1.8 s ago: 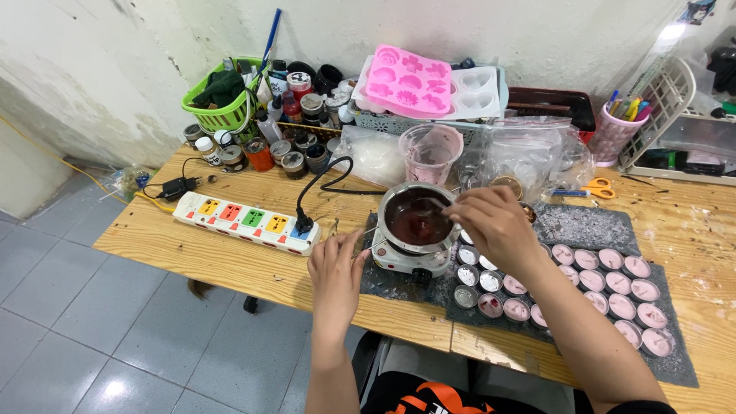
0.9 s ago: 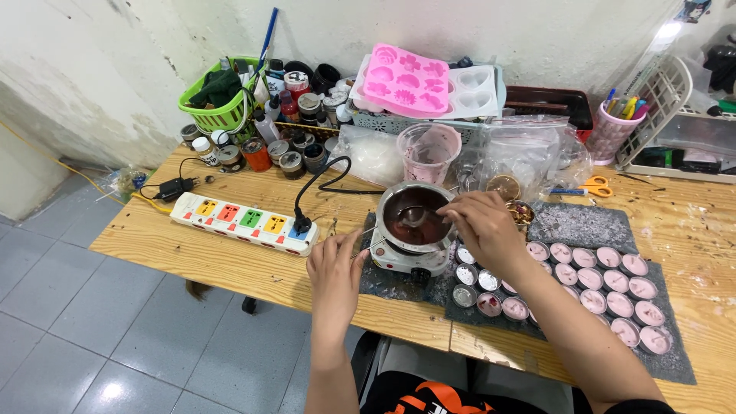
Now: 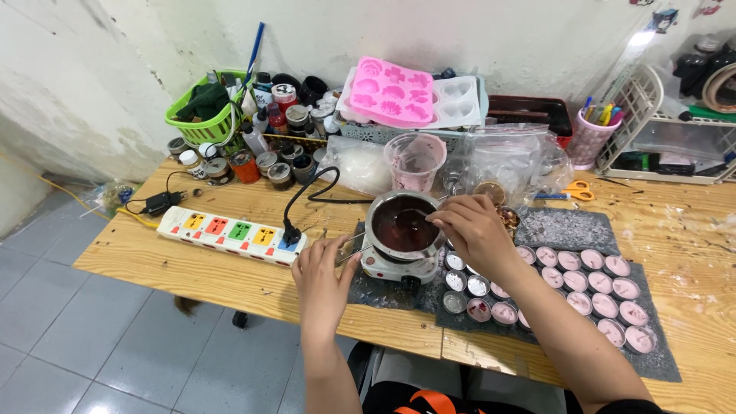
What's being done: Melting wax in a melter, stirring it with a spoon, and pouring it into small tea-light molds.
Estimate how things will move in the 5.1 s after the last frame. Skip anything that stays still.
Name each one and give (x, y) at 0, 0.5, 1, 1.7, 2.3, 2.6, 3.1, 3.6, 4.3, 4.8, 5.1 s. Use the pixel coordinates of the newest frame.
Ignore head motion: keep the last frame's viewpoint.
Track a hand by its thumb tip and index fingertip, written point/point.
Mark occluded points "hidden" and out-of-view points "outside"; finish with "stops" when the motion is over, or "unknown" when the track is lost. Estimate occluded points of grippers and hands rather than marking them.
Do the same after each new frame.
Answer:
metal spoon: (422, 215) (422, 215) (423, 219) (434, 205) (435, 221) (429, 227) (438, 239) stops
metal tweezers: hidden hidden hidden hidden hidden hidden (532, 288) (526, 271) (407, 216) (421, 204) (453, 201)
left hand: (359, 257)/(345, 238) (358, 256)/(347, 235) (359, 256)/(346, 236) (359, 257)/(350, 236) (360, 256)/(350, 236) (360, 257)/(349, 236) (355, 257)/(347, 236) (354, 258)/(348, 235) (352, 259)/(341, 235) (352, 259)/(343, 236) (404, 260)/(398, 240)
right hand: (436, 224)/(434, 218) (440, 224)/(433, 216) (444, 221)/(437, 217) (455, 211)/(450, 204) (444, 215)/(443, 214) (436, 222)/(437, 222) (497, 225)/(508, 223) (524, 277)/(541, 277) (419, 219)/(419, 211) (440, 206)/(441, 203) (464, 204)/(464, 199)

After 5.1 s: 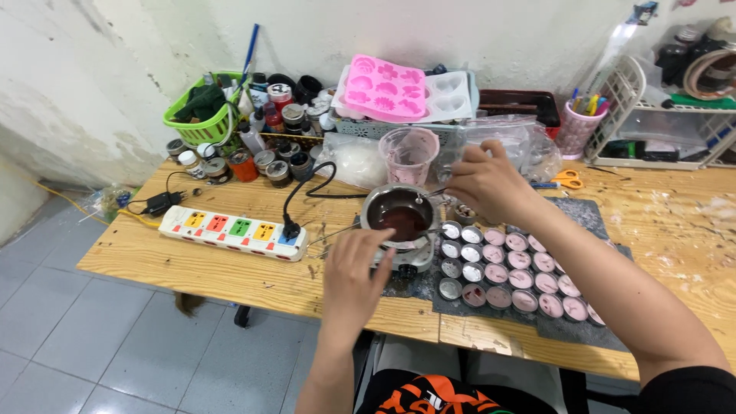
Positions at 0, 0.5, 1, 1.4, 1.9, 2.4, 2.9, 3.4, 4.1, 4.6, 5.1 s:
metal tweezers: (438, 192) (580, 197) (612, 226) (599, 225) (597, 227) (601, 227) (579, 250) (584, 271) (500, 196) (447, 189) (419, 199)
tea-light cup with red-flecked pink wax: (474, 294) (474, 294) (474, 294) (474, 294) (474, 294) (474, 294) (477, 294) (484, 298) (399, 216) (400, 213) (406, 223)
left hand: (393, 251)/(386, 231) (543, 299)/(543, 277) (515, 248)/(503, 229) (515, 239)/(507, 209) (521, 242)/(516, 213) (518, 237)/(513, 213) (497, 310)/(485, 283) (503, 313)/(483, 293) (407, 234)/(392, 206) (407, 228)/(392, 203) (396, 220)/(392, 205)
right hand: (451, 197)/(451, 191) (585, 204)/(590, 203) (599, 230)/(609, 229) (585, 230)/(592, 227) (581, 232)/(587, 228) (585, 232)/(591, 226) (559, 249)/(562, 247) (571, 264)/(576, 263) (478, 197)/(486, 190) (434, 190)/(439, 183) (411, 209)/(410, 198)

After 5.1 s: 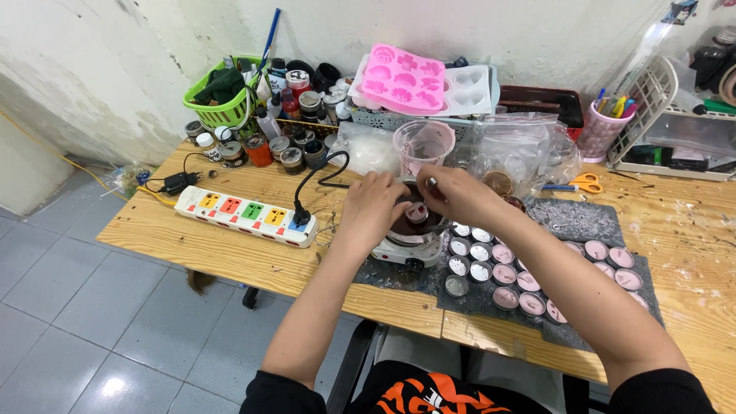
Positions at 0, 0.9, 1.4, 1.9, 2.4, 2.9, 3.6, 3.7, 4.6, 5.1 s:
metal spoon: (440, 224) (440, 224) (440, 224) (429, 201) (420, 191) (412, 209) (419, 210) (419, 203) (424, 207) (421, 216)
metal tweezers: (431, 186) (517, 238) hidden hidden hidden hidden hidden hidden hidden hidden
tea-light cup with red-flecked pink wax: (416, 212) (415, 210) (415, 210) (406, 207) (394, 219) (396, 215) (404, 219) (405, 217) (407, 221) (416, 220)
left hand: (407, 207)/(404, 192) (349, 240)/(332, 228) (348, 236)/(333, 223) (349, 248)/(339, 231) (342, 237)/(327, 224) (338, 226)/(316, 213) (359, 232)/(347, 214) stops
right hand: (423, 197)/(423, 186) (524, 252)/(533, 249) (460, 250)/(462, 217) (438, 181)/(436, 178) (436, 191)/(433, 187) (427, 208)/(423, 205) (436, 210)/(433, 206) (435, 212)/(432, 205) (439, 208)/(434, 205) (436, 212)/(428, 208)

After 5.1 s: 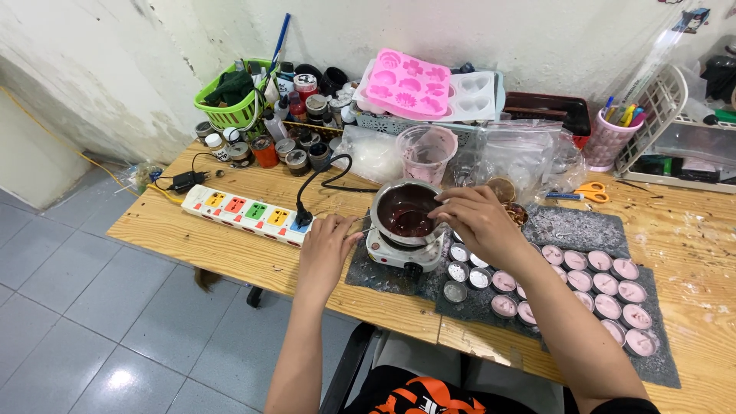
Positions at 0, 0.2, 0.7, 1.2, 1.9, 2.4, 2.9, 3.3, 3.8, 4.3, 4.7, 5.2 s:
metal spoon: (427, 222) (433, 211) (424, 203) (434, 198) (437, 209) (429, 207) (427, 202) (428, 204) (438, 205) (428, 226) (431, 213) (421, 206)
tea-light cup with red-flecked pink wax: (421, 227) (417, 223) (406, 220) (404, 216) (393, 219) (400, 224) (410, 218) (405, 214) (397, 222) (393, 213) (393, 214) (400, 207)
right hand: (442, 219)/(434, 215) (448, 210)/(446, 207) (441, 214)/(436, 205) (448, 207)/(445, 200) (457, 190)/(450, 194) (443, 207)/(444, 202) (439, 211)/(441, 205) (440, 209)/(441, 205) (454, 196)/(456, 198) (426, 237)/(425, 226) (438, 217)/(435, 208) (437, 214)/(436, 208)

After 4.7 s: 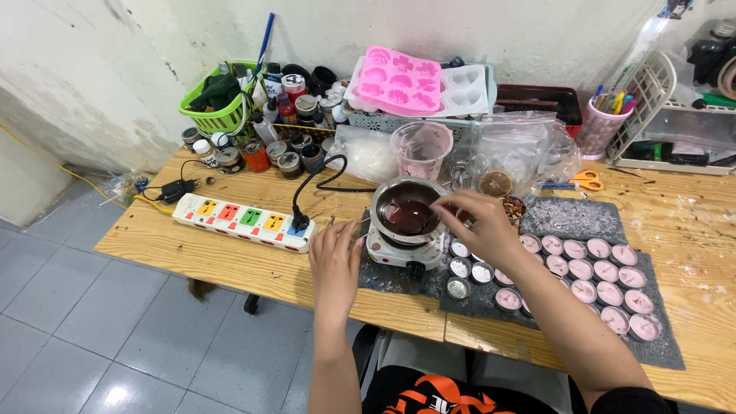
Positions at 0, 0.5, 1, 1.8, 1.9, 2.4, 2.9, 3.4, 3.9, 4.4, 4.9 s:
metal spoon: (430, 210) (421, 204) (441, 201) (436, 227) (444, 229) stops
metal tweezers: hidden hidden hidden hidden hidden (526, 248) (525, 209) (433, 200) (429, 196) (429, 191) (441, 199)
tea-light cup with red-flecked pink wax: (392, 213) (400, 206) (404, 212) (412, 211) (412, 211) (412, 211) (412, 211) (415, 211) (408, 207) (407, 207) (417, 211)
right hand: (438, 213)/(434, 205) (437, 211)/(436, 205) (475, 179)/(466, 180) (449, 222)/(440, 219) (457, 216)/(448, 207) (525, 267)/(536, 252) (526, 226)/(533, 221) (453, 205)/(447, 204) (441, 197)/(443, 192) (433, 196)/(442, 186) (451, 206)/(457, 201)

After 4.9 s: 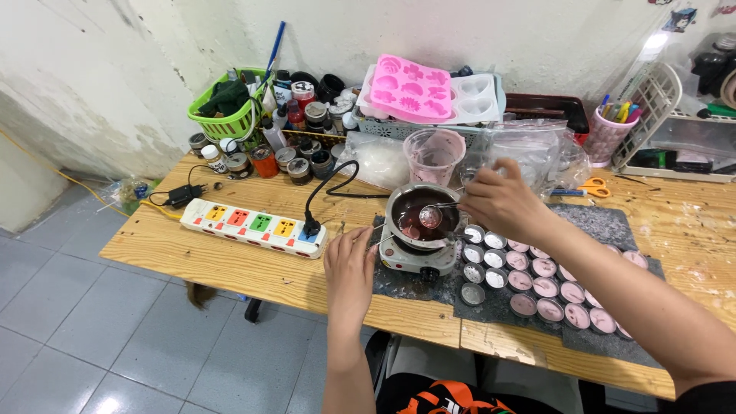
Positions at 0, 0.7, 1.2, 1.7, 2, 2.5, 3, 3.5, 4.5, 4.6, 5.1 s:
metal tweezers: (452, 205) (488, 217) (486, 216) (490, 217) (498, 214) (553, 260) (519, 284) (555, 239) (542, 211) (519, 201) (465, 208)
tea-light cup with red-flecked pink wax: (430, 216) (458, 217) (455, 217) (461, 218) (469, 212) (525, 267) (504, 296) stops
tea-light cup with pink wax: (519, 245) (519, 245) (519, 245) (519, 245) (519, 245) (519, 245) (519, 245) (519, 245) (502, 211) (480, 204) (435, 218)
right hand: (462, 212)/(468, 207) (498, 224)/(502, 220) (498, 226)/(500, 220) (504, 226)/(506, 220) (511, 225)/(515, 218) (573, 269)/(548, 257) (536, 295)/(528, 286) (562, 246)/(568, 243) (556, 218)/(559, 216) (530, 208)/(534, 206) (472, 215)/(481, 211)

